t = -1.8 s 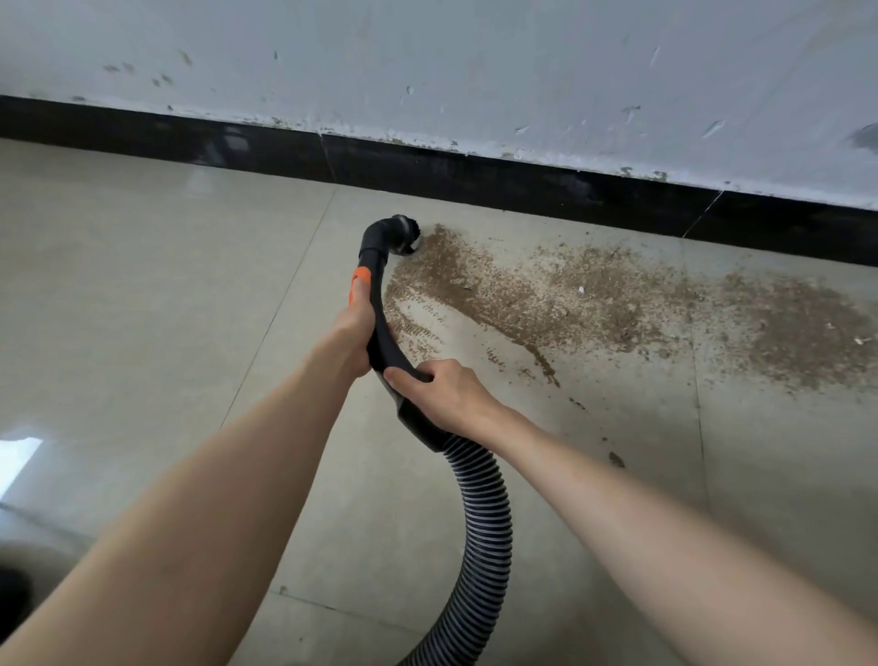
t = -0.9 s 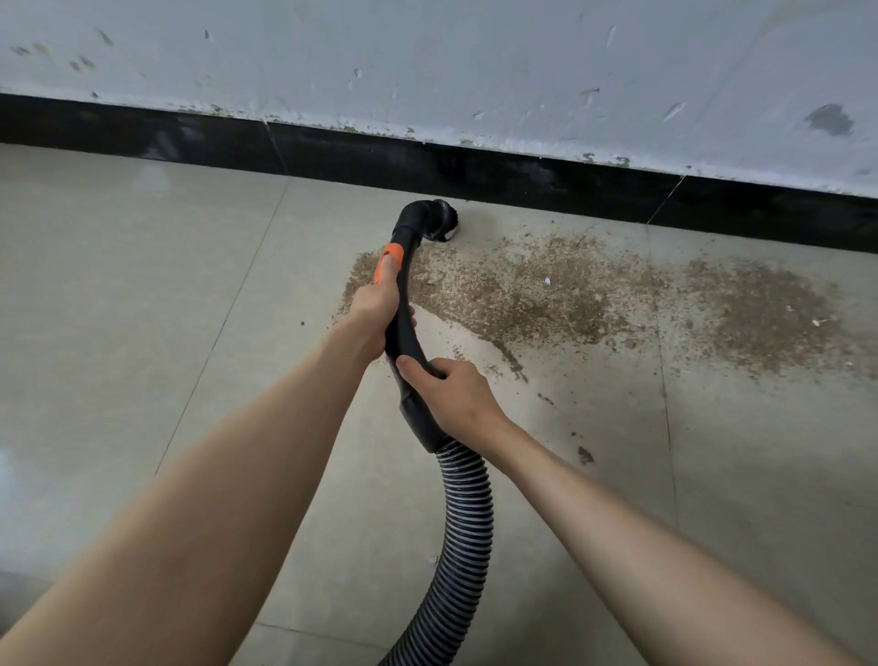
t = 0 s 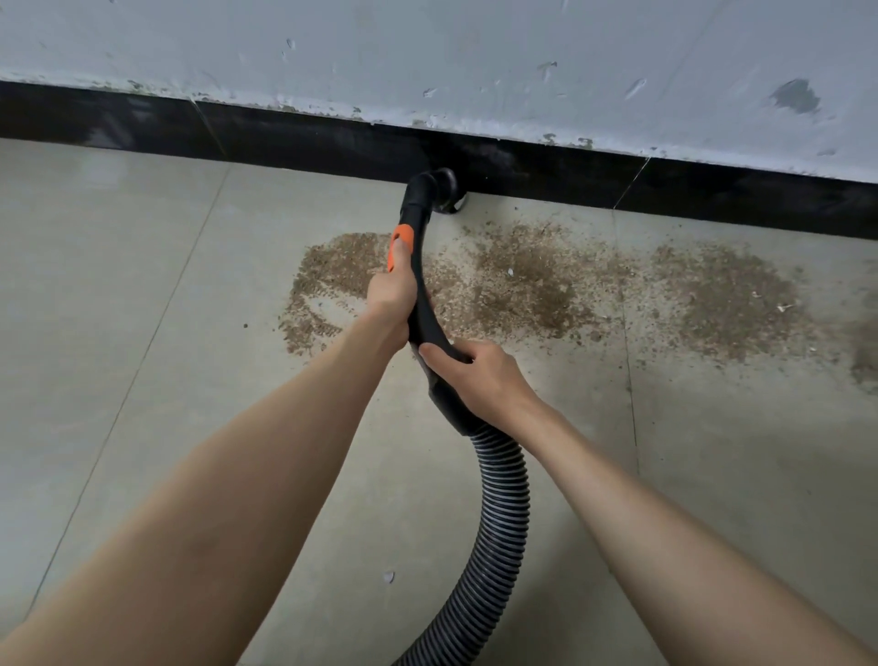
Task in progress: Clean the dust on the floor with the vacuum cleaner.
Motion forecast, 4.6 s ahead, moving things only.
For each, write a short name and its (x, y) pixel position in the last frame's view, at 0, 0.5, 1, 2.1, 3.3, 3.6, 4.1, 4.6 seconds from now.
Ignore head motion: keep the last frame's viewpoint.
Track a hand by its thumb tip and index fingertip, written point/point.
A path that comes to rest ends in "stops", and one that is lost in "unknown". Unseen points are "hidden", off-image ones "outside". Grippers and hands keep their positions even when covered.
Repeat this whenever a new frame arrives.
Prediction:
black vacuum handle with nozzle and ribbed hose: (427, 331) (503, 340) (394, 317) (218, 406) (315, 376) (367, 364) (462, 340) (407, 322)
left hand: (403, 238)/(416, 283) (496, 243)/(496, 290) (385, 219)/(391, 268) (211, 303)/(240, 355) (312, 281)/(332, 328) (363, 273)/(377, 319) (467, 248)/(463, 296) (412, 231)/(409, 282)
right hand: (419, 343)/(447, 379) (497, 353)/(517, 391) (379, 327)/(402, 367) (185, 430)/(219, 475) (288, 397)/(313, 441) (351, 381)/(368, 426) (455, 349)/(454, 394) (399, 335)/(405, 382)

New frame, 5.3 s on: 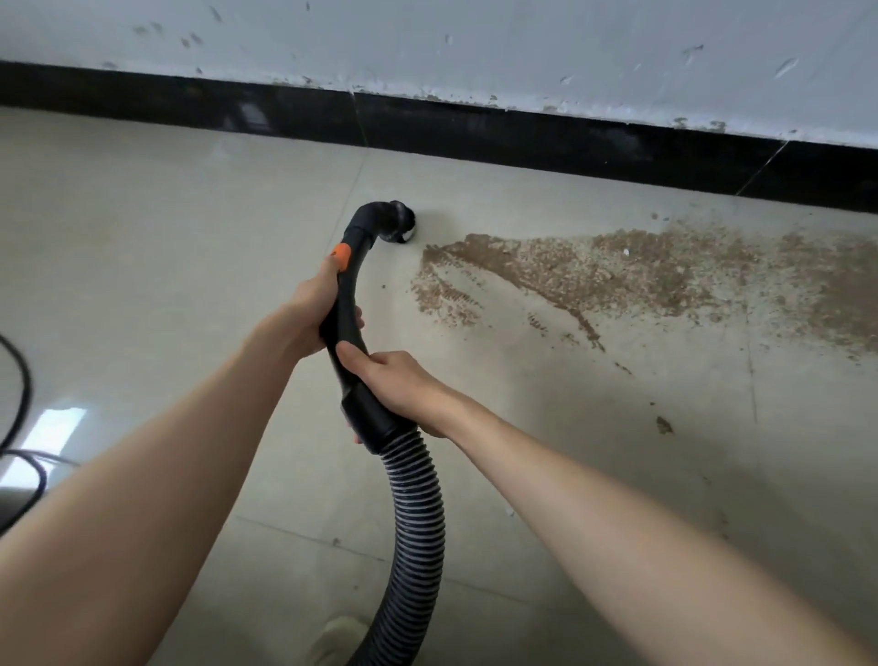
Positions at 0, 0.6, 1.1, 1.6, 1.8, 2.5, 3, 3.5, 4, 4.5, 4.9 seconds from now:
black vacuum handle with nozzle and ribbed hose: (344, 332) (298, 398) (287, 419) (358, 366) (390, 343) (482, 324) (560, 332) (645, 332) (650, 300) (633, 309) (514, 294)
left hand: (349, 250)/(352, 293) (308, 298)/(309, 333) (301, 316)/(304, 355) (363, 274)/(363, 312) (387, 260)/(389, 289) (471, 245)/(467, 276) (553, 250)/(539, 286) (644, 249)/(626, 282) (644, 217)/(623, 255) (639, 217)/(612, 259) (523, 196)/(509, 250)
right hand: (334, 348)/(354, 394) (285, 420)/(309, 465) (267, 446)/(291, 483) (342, 393)/(371, 435) (383, 365)/(411, 413) (490, 338)/(515, 411) (575, 355)/(592, 416) (665, 348)/(669, 411) (669, 307)/(673, 363) (639, 313)/(651, 356) (502, 305)/(518, 342)

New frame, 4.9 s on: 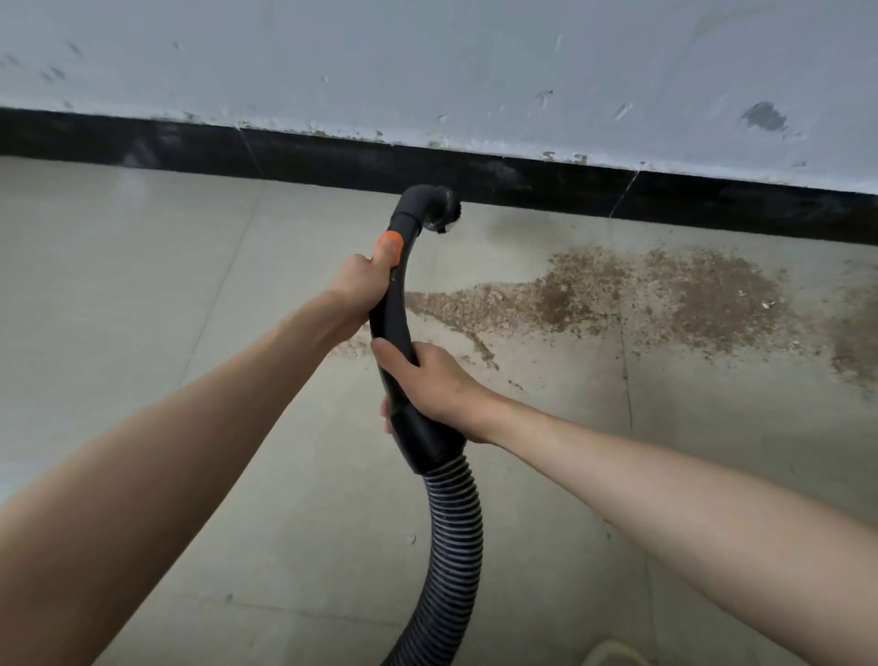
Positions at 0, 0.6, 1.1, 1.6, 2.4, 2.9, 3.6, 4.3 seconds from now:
black vacuum handle with nozzle and ribbed hose: (391, 327) (204, 423) (197, 444) (232, 433) (362, 396) (459, 392) (559, 339) (600, 303)
left hand: (395, 232)/(394, 282) (214, 327)/(224, 362) (214, 354)/(226, 396) (245, 347)/(259, 390) (364, 320)/(366, 354) (449, 317)/(449, 352) (550, 273)/(544, 302) (606, 240)/(593, 270)
right hand: (369, 341)/(389, 376) (163, 444)/(201, 489) (167, 470)/(184, 525) (202, 454)/(222, 508) (339, 415)/(360, 463) (450, 407)/(468, 458) (557, 348)/(565, 400) (594, 308)/(597, 355)

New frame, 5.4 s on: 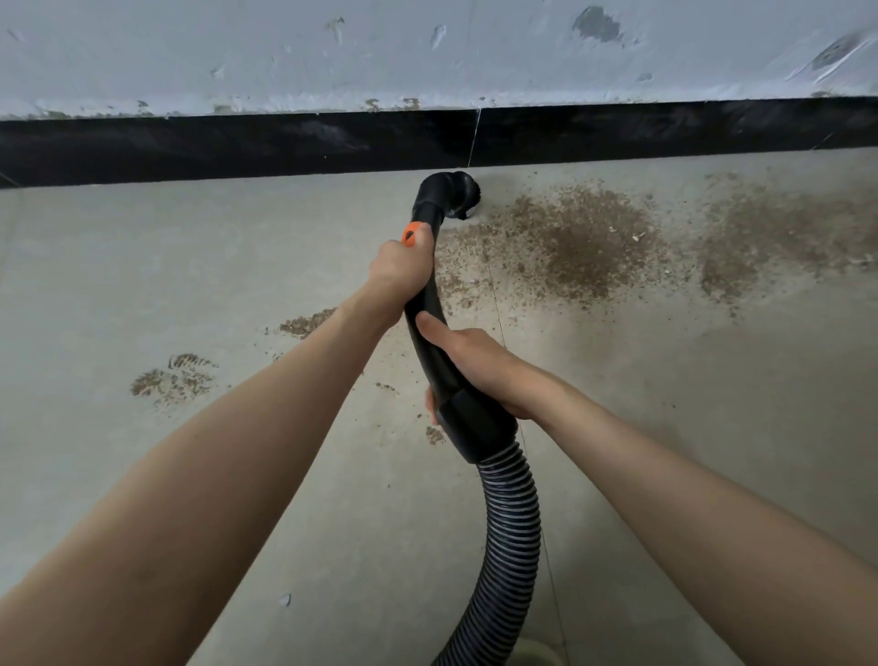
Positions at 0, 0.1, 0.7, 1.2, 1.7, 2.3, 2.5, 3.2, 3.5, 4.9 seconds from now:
black vacuum handle with nozzle and ribbed hose: (424, 306) (405, 314) (428, 343) (371, 326) (391, 378) (350, 345) (301, 364) (327, 412) (373, 404) (452, 461)
left hand: (421, 226)/(417, 263) (400, 232)/(398, 269) (427, 263)/(425, 293) (373, 247)/(372, 279) (397, 291)/(395, 322) (359, 264)/(356, 295) (308, 280)/(313, 306) (333, 319)/(342, 349) (382, 313)/(382, 344) (462, 365)/(455, 394)
right hand: (409, 320)/(427, 375) (393, 327)/(414, 380) (409, 359)/(428, 422) (351, 339)/(371, 402) (376, 392)/(386, 458) (330, 363)/(344, 424) (276, 388)/(295, 448) (302, 439)/(329, 509) (358, 432)/(376, 498) (448, 503)/(448, 555)

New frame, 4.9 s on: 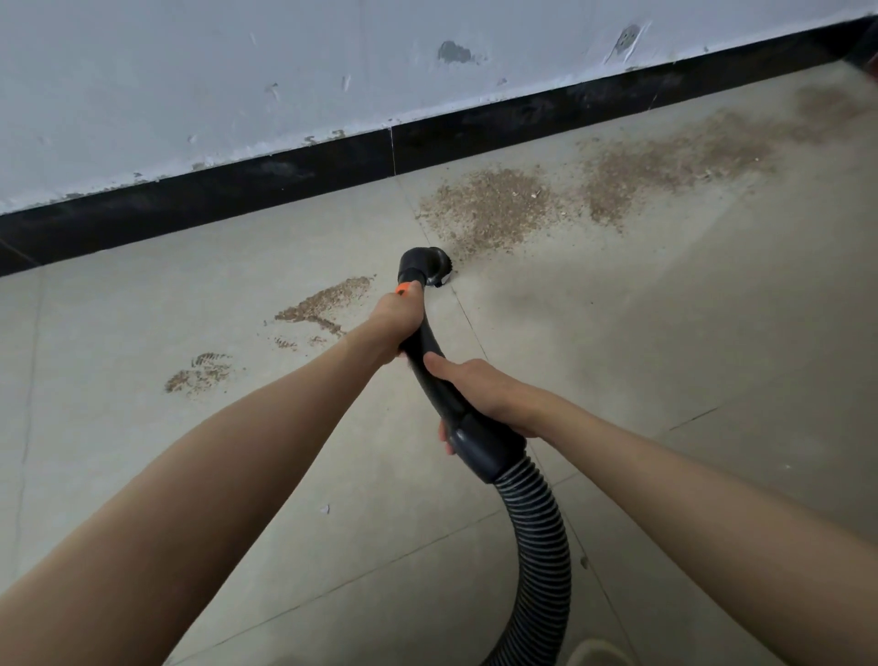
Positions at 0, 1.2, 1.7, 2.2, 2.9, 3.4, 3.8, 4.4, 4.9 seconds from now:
black vacuum handle with nozzle and ribbed hose: (423, 349) (336, 415) (191, 510) (206, 477) (205, 513) (264, 480) (293, 518) (269, 538) (261, 469)
left hand: (415, 286)/(417, 314) (303, 347)/(317, 370) (135, 468)/(166, 476) (166, 425)/(197, 440) (159, 463)/(187, 475) (224, 425)/(252, 440) (244, 461)/(272, 475) (218, 492)/(240, 500) (216, 423)/(242, 437)
right hand: (421, 358)/(434, 407) (332, 434)/(376, 471) (180, 527)/(267, 543) (191, 495)/(264, 515) (189, 534)/(268, 549) (250, 503)/(321, 530) (286, 543)/(356, 565) (267, 562)/(338, 573) (256, 483)/(324, 509)

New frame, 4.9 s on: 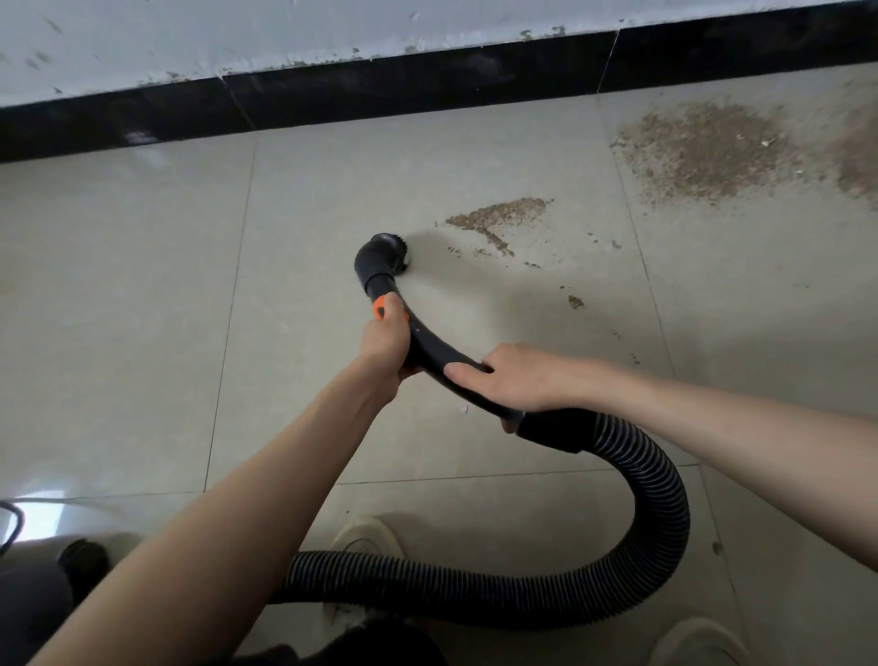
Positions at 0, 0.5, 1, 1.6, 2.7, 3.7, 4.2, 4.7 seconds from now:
black vacuum handle with nozzle and ribbed hose: (432, 353) (466, 304) (526, 276) (474, 283) (554, 303) (528, 321) (476, 406) (477, 414)
left hand: (397, 302)/(413, 321) (445, 250)/(457, 275) (516, 224)/(522, 248) (455, 225)/(454, 252) (543, 244)/(547, 273) (510, 253)/(507, 277) (426, 316)/(431, 344) (435, 327)/(446, 356)
right hand: (439, 362)/(485, 406) (468, 311)/(514, 358) (526, 284)/(565, 328) (481, 291)/(520, 337) (556, 313)/(588, 368) (538, 331)/(562, 389) (494, 434)/(540, 472) (490, 440)/(529, 478)

